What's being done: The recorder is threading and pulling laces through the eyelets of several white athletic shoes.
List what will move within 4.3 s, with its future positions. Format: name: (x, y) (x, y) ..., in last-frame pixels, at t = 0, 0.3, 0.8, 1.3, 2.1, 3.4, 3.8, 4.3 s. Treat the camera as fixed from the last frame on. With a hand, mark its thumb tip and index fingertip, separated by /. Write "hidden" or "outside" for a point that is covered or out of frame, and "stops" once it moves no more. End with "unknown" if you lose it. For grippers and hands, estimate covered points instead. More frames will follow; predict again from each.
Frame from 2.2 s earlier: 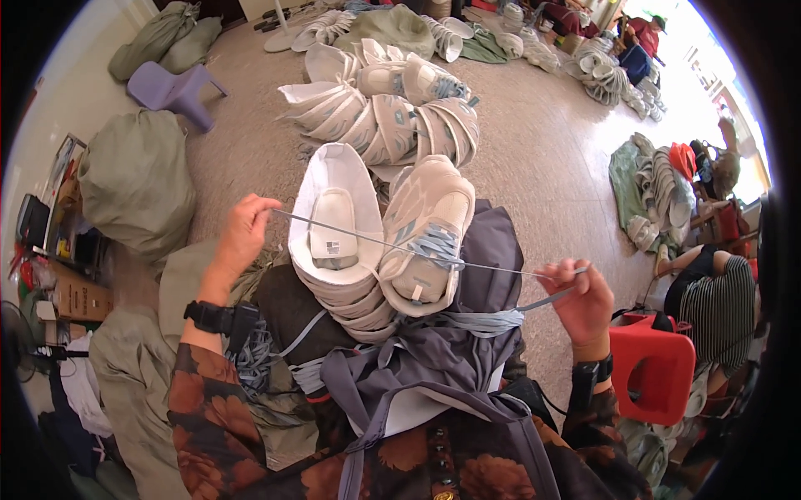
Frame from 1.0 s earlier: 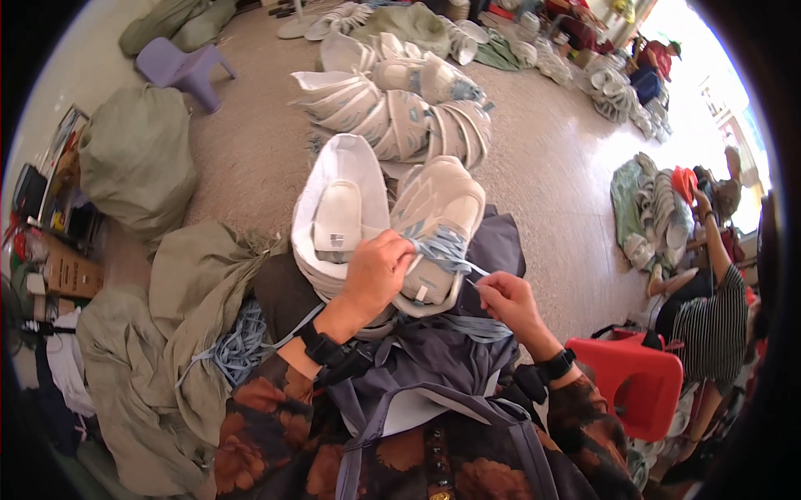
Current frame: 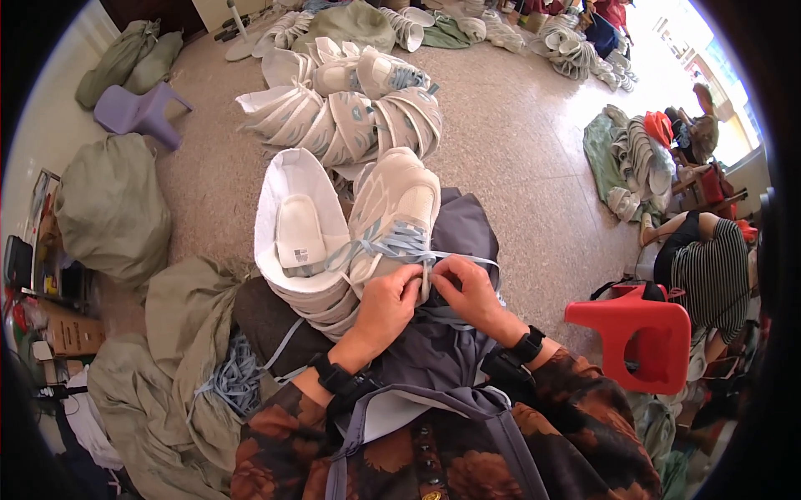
left hand: (416, 279)/(420, 266) (386, 277)/(384, 277) (368, 291)/(365, 271) (401, 273)/(406, 262) (295, 301)/(293, 298) (373, 262)/(368, 255) (372, 245)/(372, 234) (366, 243)/(370, 238)
right hand: (432, 281)/(440, 272) (422, 293)/(435, 268) (444, 258)/(446, 249) (423, 284)/(418, 295) (427, 293)/(437, 286) (507, 308)/(510, 305) (473, 292)/(475, 287) (433, 314)/(434, 308)

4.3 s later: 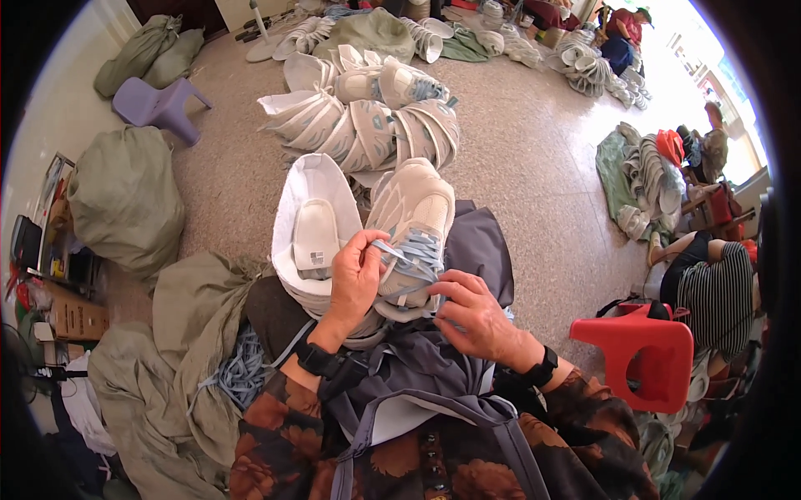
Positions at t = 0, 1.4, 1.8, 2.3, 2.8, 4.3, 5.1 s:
left hand: (380, 248)/(385, 243) (394, 268)/(383, 263) (422, 298)/(424, 286) (422, 290)/(426, 281) (309, 259)/(320, 250) (382, 265)/(385, 262) (387, 279)/(381, 273)
right hand: (442, 321)/(444, 315) (467, 340)/(470, 339) (450, 349)/(452, 345) (458, 337)/(454, 335) (465, 319)/(452, 314) (461, 295)/(450, 287) (455, 291)/(453, 287)

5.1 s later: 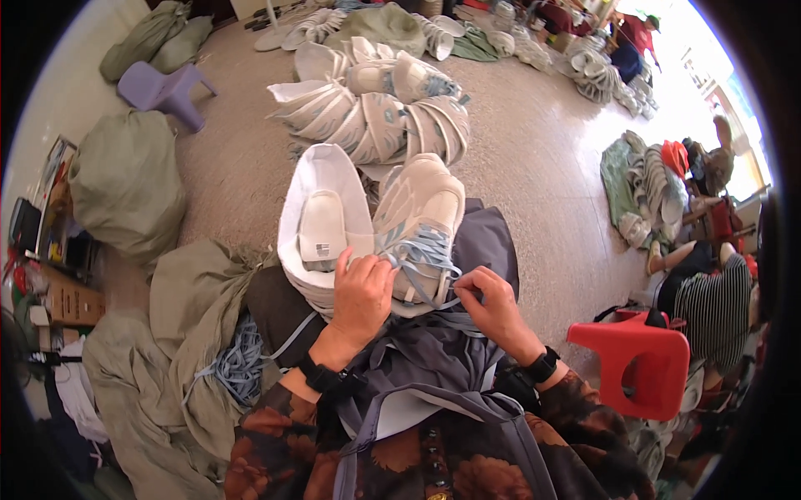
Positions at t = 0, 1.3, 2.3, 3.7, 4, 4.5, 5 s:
light blue shoelace: (425, 249) (423, 249) (424, 249) (423, 250) (423, 250) (410, 244) (423, 251)
left hand: (395, 275)/(389, 268) (427, 299)/(431, 287) (428, 287)/(427, 284) (382, 307)/(376, 304) (394, 279)/(385, 261) (392, 262)/(391, 257) (390, 270)/(381, 266)
right hand: (463, 290)/(461, 286) (453, 289)/(452, 284) (444, 297)/(453, 279) (439, 300)/(451, 284) (443, 295)/(450, 278) (414, 284)/(414, 266) (460, 316)/(463, 312)

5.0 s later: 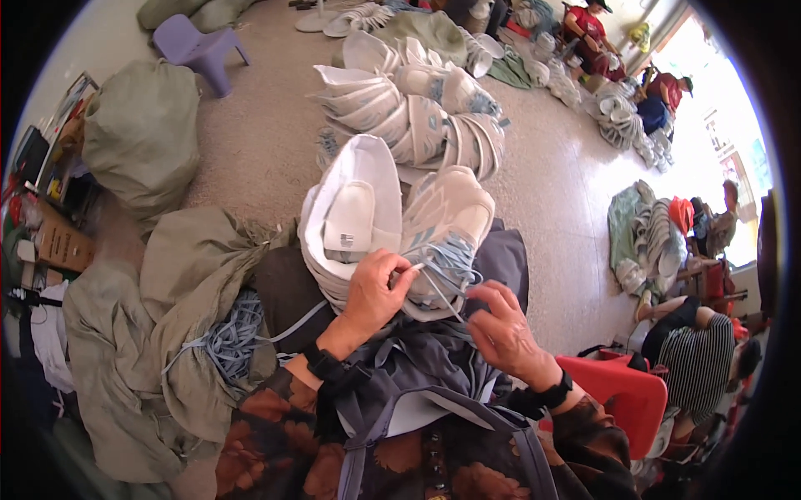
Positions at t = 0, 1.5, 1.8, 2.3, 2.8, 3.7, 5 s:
white sneaker upper with blue stripes: (446, 241) (456, 240) (446, 241) (447, 241) (446, 242) (453, 263) hidden
light blue shoelace: (449, 260) (456, 261) (449, 263) (449, 263) (447, 261) (433, 273) hidden
white sneaker upper with blue stripes: (353, 209) (353, 209) (353, 209) (353, 209) (353, 209) (354, 211) (459, 238)
left hand: (412, 272)/(405, 267) (430, 256)/(430, 250) (407, 263)/(411, 259) (410, 256)/(413, 250) (412, 275)/(409, 265) (377, 275)/(366, 263) (388, 295)/(376, 270)
right hand: (473, 328)/(477, 324) (425, 353)/(432, 346) (457, 355)/(468, 353) (469, 309)/(475, 284) (465, 298)/(475, 267) (468, 296)/(455, 287) (454, 321)/(457, 294)

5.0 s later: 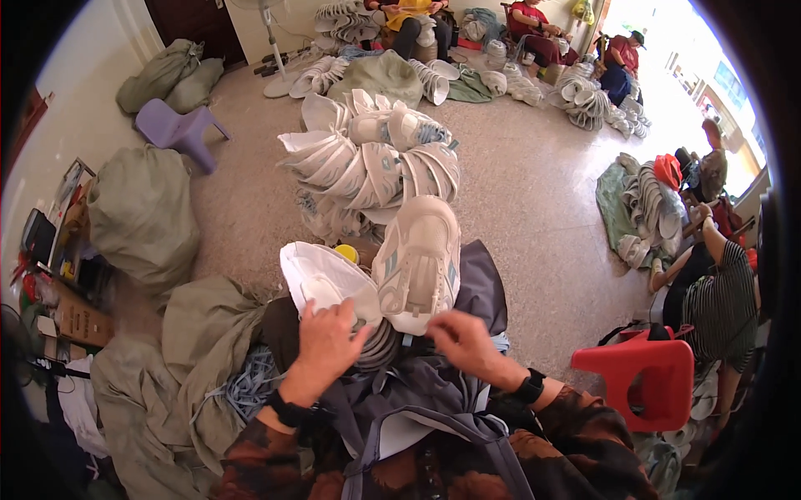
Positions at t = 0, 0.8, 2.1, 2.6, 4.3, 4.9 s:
white sneaker upper with blue stripes: (418, 262) (403, 261) (397, 240) (378, 265) (403, 265) (401, 251)
left hand: (366, 327)/(351, 308) (373, 298)/(360, 300) (337, 303)/(323, 327) (349, 292)/(329, 271) (379, 302)/(364, 267) (414, 320)/(413, 271)
right hand: (432, 337)/(430, 313) (402, 310)/(421, 296) (434, 303)/(446, 283) (421, 311)/(430, 299) (439, 280)/(441, 270) (443, 323)/(447, 320)

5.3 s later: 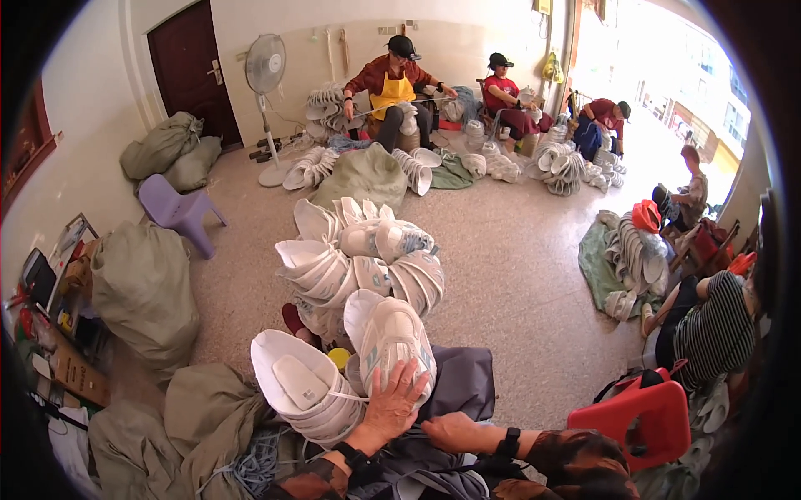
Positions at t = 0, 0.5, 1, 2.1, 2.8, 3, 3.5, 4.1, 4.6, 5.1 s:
light blue shoelace: hidden (424, 429) (397, 392) (431, 389) (419, 362) (420, 363) (421, 372) (410, 375) (410, 374) (372, 363)
left hand: (415, 411)/(427, 375) (423, 432)/(425, 414) (312, 380)/(317, 383) (421, 394)/(409, 378) (424, 381)/(412, 355) (425, 384)/(412, 356) (424, 385)/(418, 362) (411, 374)/(420, 370) (409, 368)/(413, 375) (310, 388)/(323, 397)
right hand: (433, 440)/(435, 434) (439, 438)/(439, 436) (482, 404)/(482, 417) (460, 360)/(454, 357) (429, 350)/(428, 347) (425, 352)/(425, 349) (418, 353)/(423, 350) (411, 364)/(424, 359) (415, 372)/(425, 370) (409, 355)/(416, 343)

